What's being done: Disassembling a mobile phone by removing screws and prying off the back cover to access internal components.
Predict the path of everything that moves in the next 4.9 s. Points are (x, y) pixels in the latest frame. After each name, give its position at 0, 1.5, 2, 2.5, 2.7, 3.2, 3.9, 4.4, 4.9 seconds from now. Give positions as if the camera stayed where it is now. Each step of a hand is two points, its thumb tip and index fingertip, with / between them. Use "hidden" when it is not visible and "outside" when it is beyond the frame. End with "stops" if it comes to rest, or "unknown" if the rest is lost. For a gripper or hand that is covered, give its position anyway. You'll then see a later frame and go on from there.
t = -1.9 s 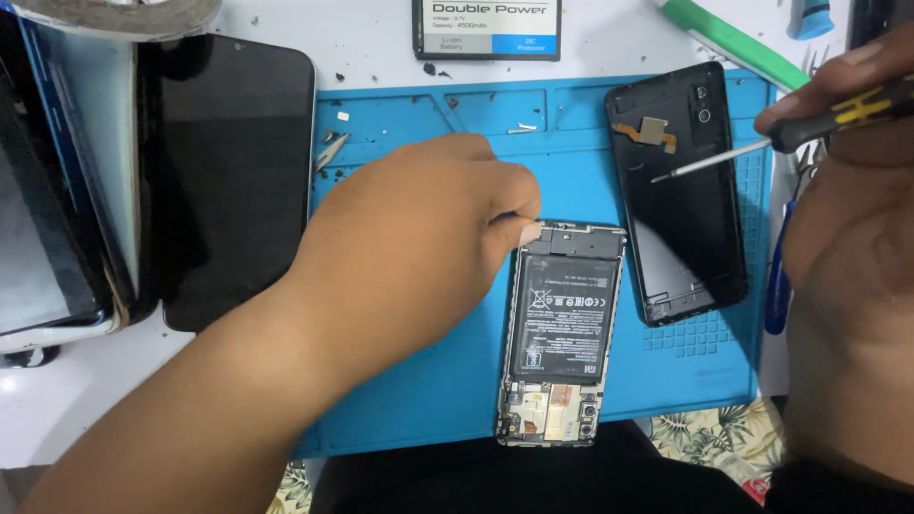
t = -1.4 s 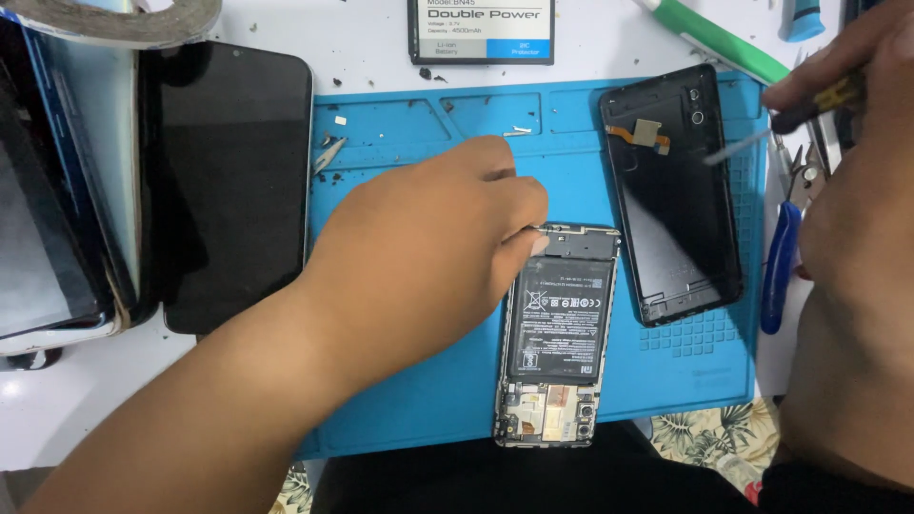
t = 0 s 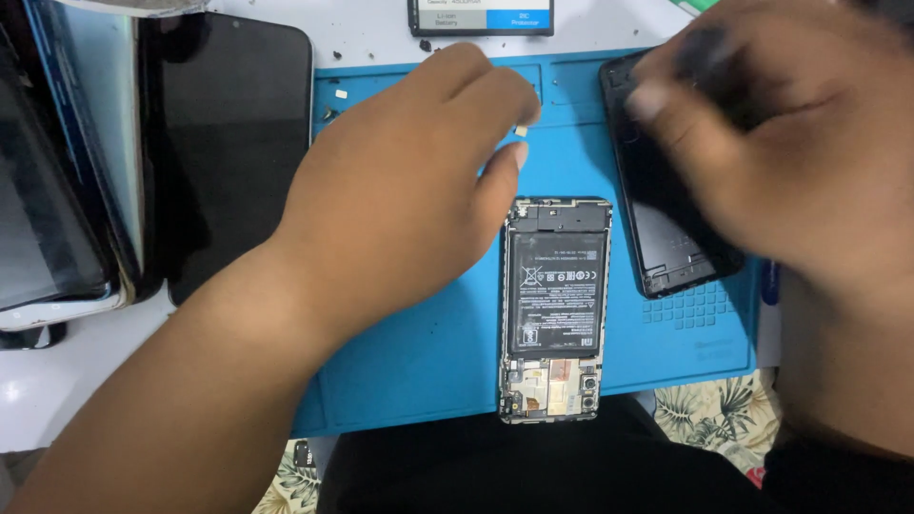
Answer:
opened smartphone with exposed battery: (554, 310) (537, 289) (513, 242) (518, 244) (523, 243) (521, 242) (479, 267) stops
black and yellow screwdriver: (721, 64) (725, 64) (735, 60) (775, 31) (757, 34) (776, 31) (743, 140) (736, 159) (728, 160)
fingerprint sensor with orange flex cable: (520, 126) (501, 111) stops
left hand: (509, 155)/(519, 134) (515, 361)/(518, 215) (542, 314)/(463, 179) (543, 304)/(461, 211) (548, 298)/(480, 214) (554, 285)/(489, 207) (526, 177)/(530, 202) (539, 214)/(520, 226) (530, 195)/(519, 225)
right hand: (647, 85)/(659, 76) (695, 78)/(680, 77) (684, 70)/(682, 53) (847, 110)/(806, 23) (828, 40)/outside (837, 38)/outside (826, 184)/(775, 99) (818, 228)/(776, 126) (810, 213)/(768, 121)

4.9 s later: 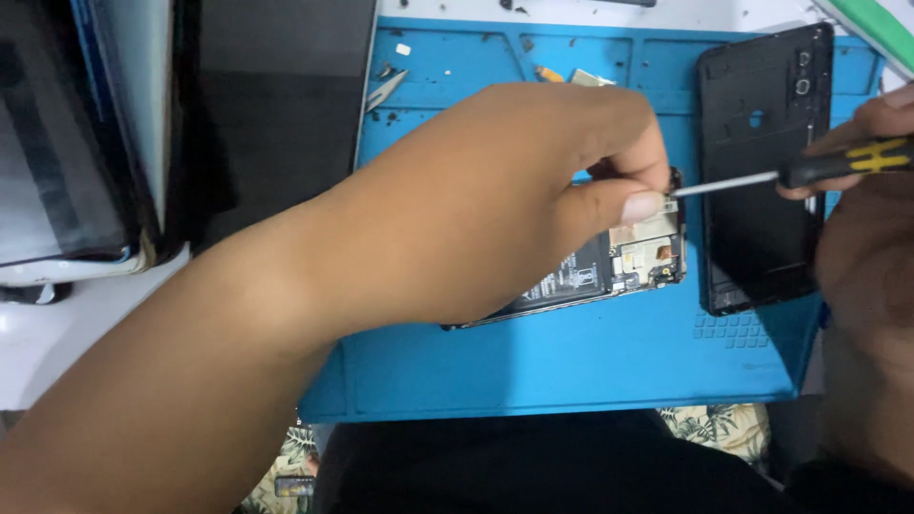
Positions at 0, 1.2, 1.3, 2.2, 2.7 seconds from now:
opened smartphone with exposed battery: (568, 266) (599, 242) stops
black and yellow screwdriver: (824, 168) (844, 203) (842, 205) (849, 186) (839, 178)
left hand: (637, 190)/(616, 223) (556, 260)/(519, 300) (547, 254)/(526, 301) (555, 270)/(535, 313) (558, 256)/(536, 291)
right hand: outside/(880, 130) outside/(871, 166) outside/(871, 161) outside/(876, 148) outside/(861, 130)

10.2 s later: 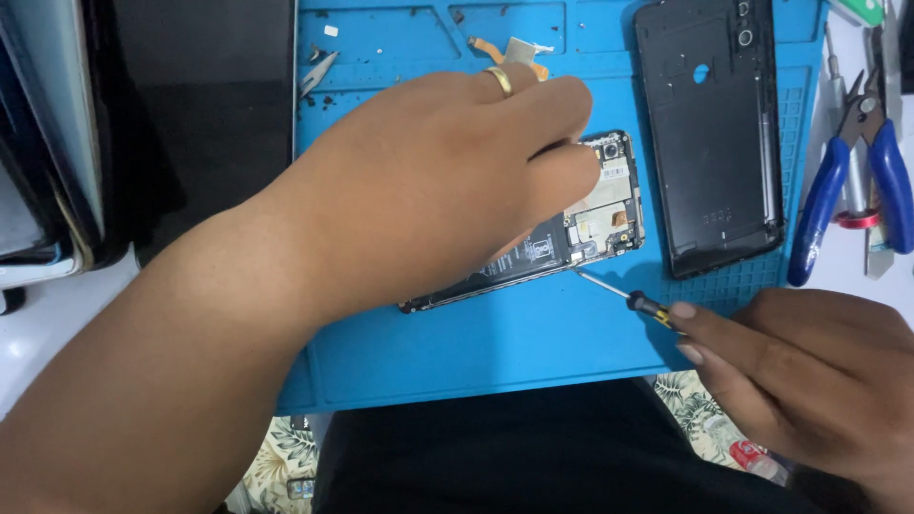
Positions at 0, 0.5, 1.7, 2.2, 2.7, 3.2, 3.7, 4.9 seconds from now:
opened smartphone with exposed battery: (526, 233) (537, 217) (539, 219) (540, 222) (522, 228) stops
black and yellow screwdriver: (671, 320) (780, 292) (745, 324) (815, 274) (821, 207) (830, 111) (815, 129) (837, 193)
tiny screw: hidden hidden hidden (649, 274) (645, 237) (638, 186) (632, 182) (653, 214)
left hand: (510, 168)/(528, 177) (523, 209)/(527, 259) (497, 224)/(496, 298) (542, 256)/(542, 288) (581, 62)/(517, 149) (586, 122)/(631, 168) (599, 140)/(646, 193) (614, 171)/(616, 209)
right hand: (695, 365)/(678, 312) (855, 316)/(863, 305) (704, 318)/(684, 265) (824, 282)/(849, 257) unknown

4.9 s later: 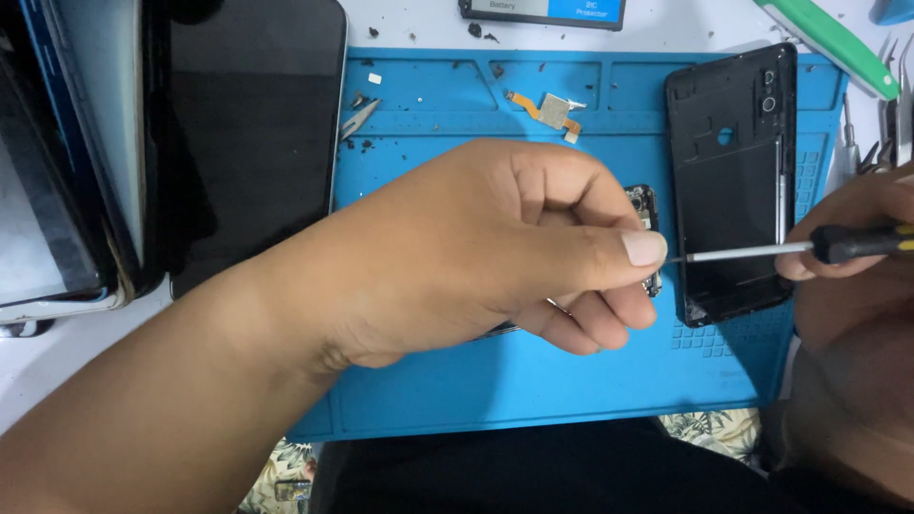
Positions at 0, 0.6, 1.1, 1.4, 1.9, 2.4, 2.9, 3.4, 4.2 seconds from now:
opened smartphone with exposed battery: (546, 274) (546, 274) (546, 274) (546, 274) (546, 274) (566, 264) stops
black and yellow screwdriver: (845, 244) (840, 240) (835, 240) (834, 229) (792, 154) (766, 149) (764, 147) (801, 143) (807, 187)
tiny screw: (671, 260) (670, 255) (670, 254) (658, 247) (651, 203) (643, 201) (642, 198) (653, 188) (638, 220)
left hand: (658, 250)/(651, 275) (657, 232)/(647, 295) (657, 227)/(645, 291) (625, 172)/(607, 260) (551, 153)/(598, 108) (514, 219)/(579, 194) (511, 215)/(561, 219) (563, 172)/(610, 180) (622, 199)/(634, 252)
right hand: (840, 296)/(805, 254) (879, 321)/(829, 246) (890, 306)/(892, 230) (842, 275)/(873, 227) (897, 128)/(801, 112) (866, 88)/(767, 103) (871, 88)/(766, 101) (909, 148)/(809, 104) (884, 262)/(813, 141)

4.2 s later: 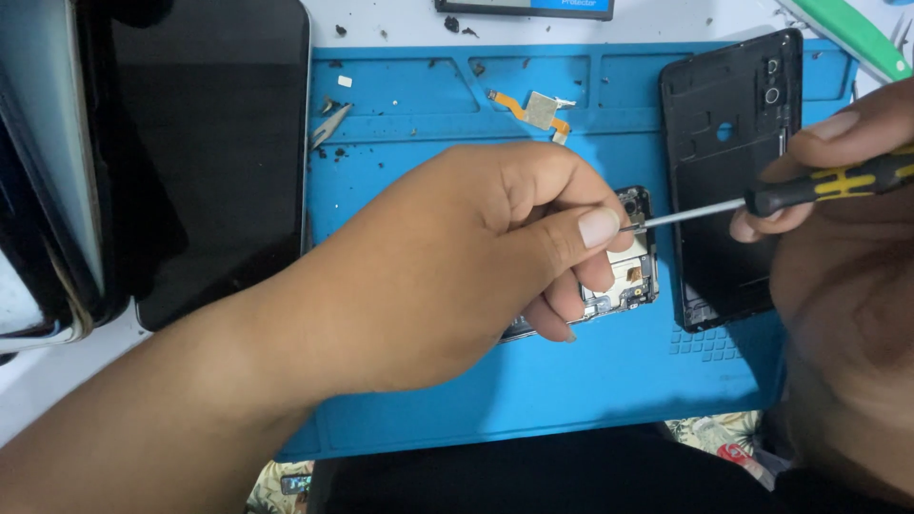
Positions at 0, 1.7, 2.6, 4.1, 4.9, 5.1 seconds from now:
black and yellow screwdriver: (807, 188) (826, 192) (798, 286) (786, 366) (779, 350) (780, 339)
tiny screw: (628, 228) (645, 229) (652, 294) hidden hidden hidden
left hand: (608, 212)/(623, 267) (601, 195)/(541, 264) (502, 297)/(540, 307) (505, 316)/(541, 317) (499, 306)/(522, 321) (501, 301)/(518, 320)
right hand: (890, 272)/(814, 138) (842, 173)/(796, 182) (854, 287)/(773, 247) (800, 395)/(726, 330) (762, 405)/(751, 310) (783, 359)/(734, 289)

